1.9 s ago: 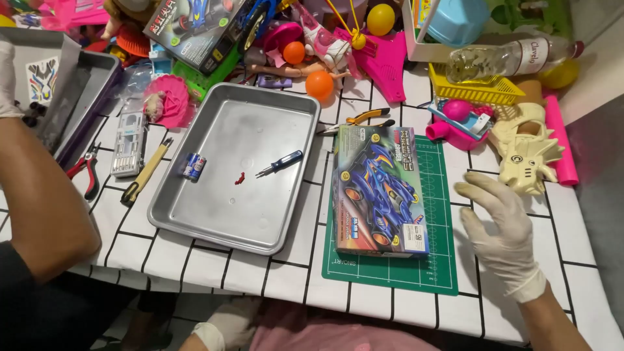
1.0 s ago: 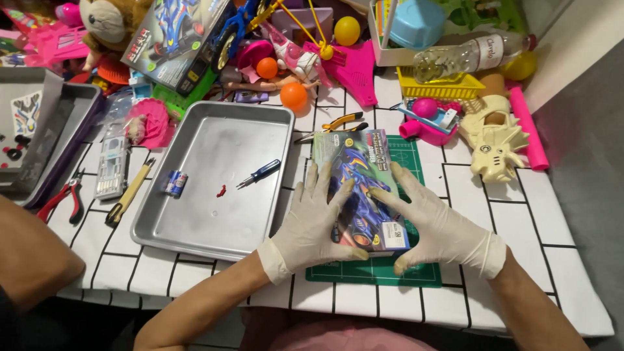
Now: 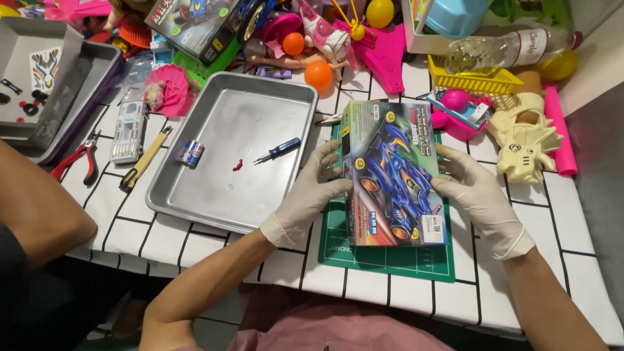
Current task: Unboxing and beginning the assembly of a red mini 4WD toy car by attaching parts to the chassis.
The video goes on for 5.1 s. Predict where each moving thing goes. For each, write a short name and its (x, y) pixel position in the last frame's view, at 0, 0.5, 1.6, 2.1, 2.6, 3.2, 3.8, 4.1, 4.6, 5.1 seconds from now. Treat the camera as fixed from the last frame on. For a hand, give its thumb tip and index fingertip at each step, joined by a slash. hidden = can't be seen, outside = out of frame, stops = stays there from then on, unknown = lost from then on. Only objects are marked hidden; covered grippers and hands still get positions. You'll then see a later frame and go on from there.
printed toy car box lid: (394, 174) (401, 175) (471, 61) (411, 3) (364, 53) (374, 24) stops
gray cardboard box base: hidden hidden (377, 182) (377, 180) (375, 174) (385, 176) (389, 179) (389, 170) (343, 125) (213, 87)
black car chassis: hidden hidden (385, 187) (385, 187) (385, 187) (385, 187) (388, 189) (391, 183) (349, 148) (231, 117)
red car body shell: hidden hidden (401, 207) (401, 207) (401, 207) (401, 207) (401, 207) (398, 204) (362, 167) (256, 123)
sticker sheet with white back: hidden hidden (383, 149) (383, 149) (383, 149) (383, 149) (386, 147) (391, 139) (362, 85) (229, 43)
small silver motor: hidden hidden (416, 229) (416, 229) (416, 229) (418, 229) (420, 230) (418, 231) (370, 201) (255, 151)
left hand: (352, 184)/(340, 143) (354, 175)/(345, 141) (373, 220)/(375, 198) (373, 223)/(369, 209) (368, 212)/(359, 204) (372, 209)/(368, 196) (350, 199)/(339, 156) (349, 194)/(341, 156) (303, 157)/(288, 110) (184, 136)/(155, 86)
right hand: (433, 181)/(433, 147) (444, 167)/(437, 149) (461, 15)/(481, 31) (345, 20)/outside (366, 56)/(371, 40) (410, 230)/(410, 193) (429, 188)/(426, 176) (423, 187)/(420, 174) (382, 163)/(386, 133) (262, 120)/(257, 95)

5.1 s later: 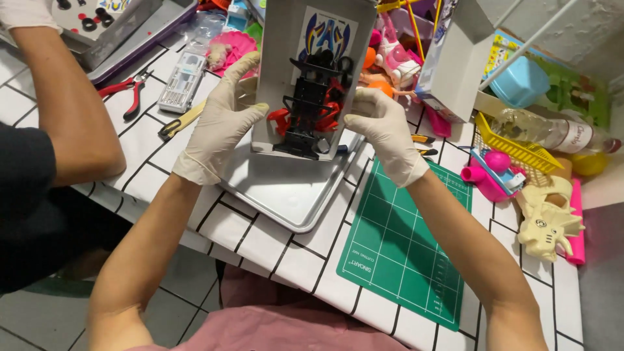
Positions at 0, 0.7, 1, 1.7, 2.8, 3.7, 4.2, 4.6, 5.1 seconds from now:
gray cardboard box base: (312, 73) (312, 65) (318, 65) (336, 88) (400, 95) (521, 71) (501, 52) (502, 61) (502, 61)
black car chassis: (308, 105) (297, 119) (299, 188) stops
red car body shell: (312, 118) (292, 117) (294, 140) (309, 151) stops
sticker sheet with white back: (328, 37) (308, 81) (297, 95) (301, 134) hidden hidden (309, 120) stops
left hand: (266, 109)/(260, 53) (267, 101)/(259, 59) (269, 111)/(263, 56) (270, 107)/(270, 69) (335, 137)/(330, 89) (480, 67)/(465, 40) (476, 38)/(463, 23) (420, 145)/(435, 124) (320, 170)/(309, 141)
right hand: (344, 120)/(345, 95) (336, 109)/(343, 89) (336, 111)/(344, 83) (353, 99)/(365, 69) (429, 126)/(432, 97) (524, 228)/(547, 199) (506, 234)/(518, 215) (457, 248)/(454, 231) (391, 245)/(383, 234)

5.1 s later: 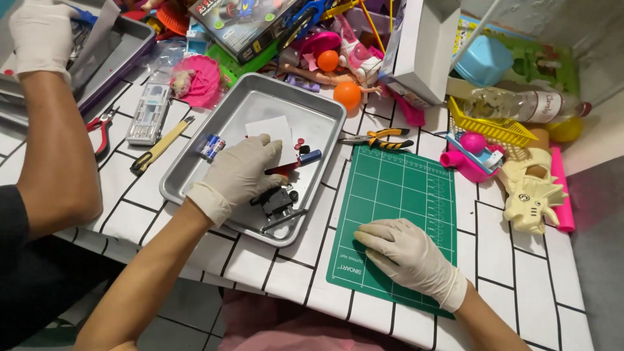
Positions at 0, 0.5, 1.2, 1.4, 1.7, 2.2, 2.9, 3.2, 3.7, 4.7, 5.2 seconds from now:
black car chassis: (276, 204) (276, 204) (284, 207) (284, 208) (282, 163) (308, 157) (385, 191) (386, 191) (407, 201) (399, 230) (399, 233)
sticker sheet with white back: (270, 134) (314, 129) (321, 134) stops
left hand: (289, 182)/(274, 155) (306, 136)/(313, 130) (277, 240)/(289, 193) (286, 228)/(285, 198) (265, 151)/(260, 156) (289, 116)/(318, 106) (363, 148)/(374, 141) (357, 158)/(373, 143) (382, 211)/(396, 166) (402, 238)/(404, 208) (404, 239)/(402, 209)
right hand: (366, 246)/(356, 236) (380, 242)/(370, 230) (380, 248)/(372, 237) (383, 248)/(374, 237) (386, 247)/(377, 237) (395, 246)/(388, 233) (406, 252)/(407, 219) (416, 226)/(413, 211) (427, 207)/(439, 179) (404, 222)/(413, 193) (403, 223)/(418, 197)

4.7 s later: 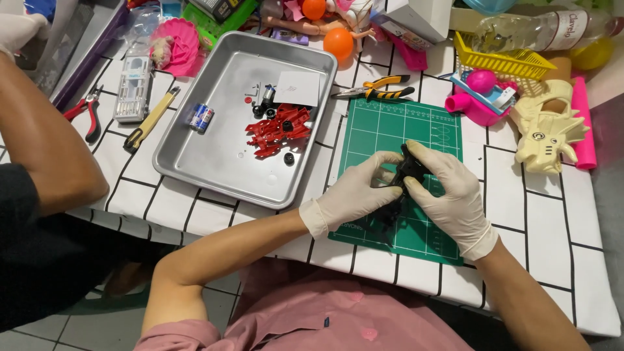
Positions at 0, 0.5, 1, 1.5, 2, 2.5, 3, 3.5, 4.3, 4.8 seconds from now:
black car chassis: (400, 185) (401, 188) (399, 198) (397, 190) (391, 194) (392, 196) (391, 193) (392, 195) stops
left hand: (401, 193)/(404, 162) (404, 193)/(402, 162) (403, 200)/(400, 166) (401, 189)/(397, 157) (394, 169)/(391, 165) (388, 172)/(388, 167) (389, 169)/(387, 163) (391, 173)/(389, 167) (391, 177)/(390, 169) (392, 176)/(393, 170)
right hand: (403, 176)/(410, 144) (402, 177)/(416, 148) (405, 175)/(413, 156) (408, 170)/(419, 146) (404, 172)/(415, 142) (407, 175)/(416, 137) (395, 181)/(417, 130) (398, 177)/(411, 141) (396, 173)/(408, 142) (400, 172)/(405, 146)

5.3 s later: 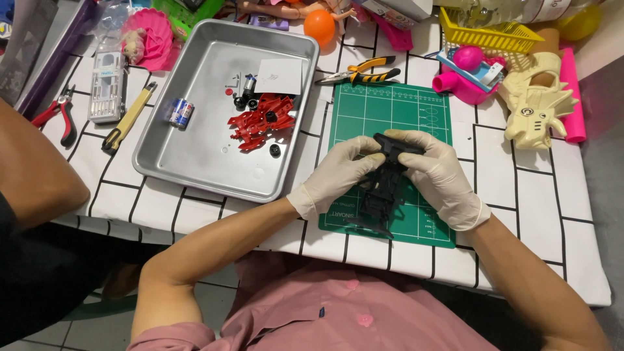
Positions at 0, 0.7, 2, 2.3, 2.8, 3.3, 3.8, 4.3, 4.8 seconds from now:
black car chassis: (384, 184) (386, 187) (382, 179) (382, 179) (379, 177) (376, 172) (382, 181) stops
red car body shell: (261, 123) (261, 123) (261, 123) (261, 123) (261, 123) (261, 123) (261, 123) (275, 112) (222, 125)
left hand: (382, 158)/(384, 153) (381, 161)/(383, 157) (380, 155)/(378, 146) (380, 152)/(377, 147) (375, 148)/(373, 142) (370, 153)/(370, 112) (374, 159)/(373, 139) (278, 144)/(283, 92) (221, 133)/(228, 112)
right hand: (392, 156)/(390, 132) (393, 159)/(388, 130) (381, 169)/(394, 123) (384, 165)/(400, 123) (389, 159)/(395, 122) (396, 150)/(392, 131) (399, 150)/(391, 134) (411, 143)/(406, 117) (406, 147)/(401, 122)

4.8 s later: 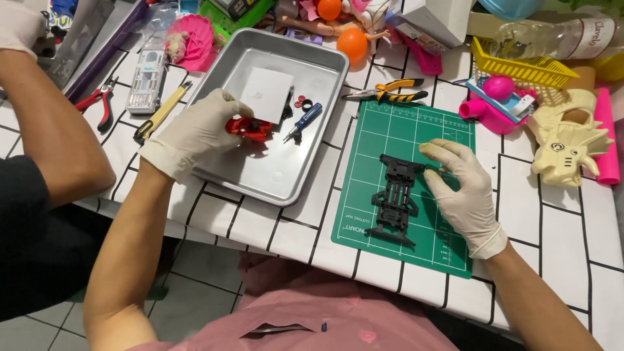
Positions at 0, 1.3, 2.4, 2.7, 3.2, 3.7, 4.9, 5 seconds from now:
small black wheel: hidden hidden (277, 107) (277, 107) (277, 106) (277, 105) (427, 155) (426, 157)
left hand: (245, 137)/(254, 118) (289, 76)/(291, 68) (440, 144)/(436, 149) (447, 160)/(444, 157) (353, 108)/(357, 93) (281, 115)/(271, 102) (422, 162)/(426, 144) (426, 164)/(429, 148)
right hand: (427, 170)/(424, 145) (424, 177)/(415, 160) (442, 183)/(429, 158) (429, 181)/(427, 168) (433, 182)/(427, 177) (433, 180)/(428, 171) (437, 172)/(438, 162) (436, 175)/(436, 166)

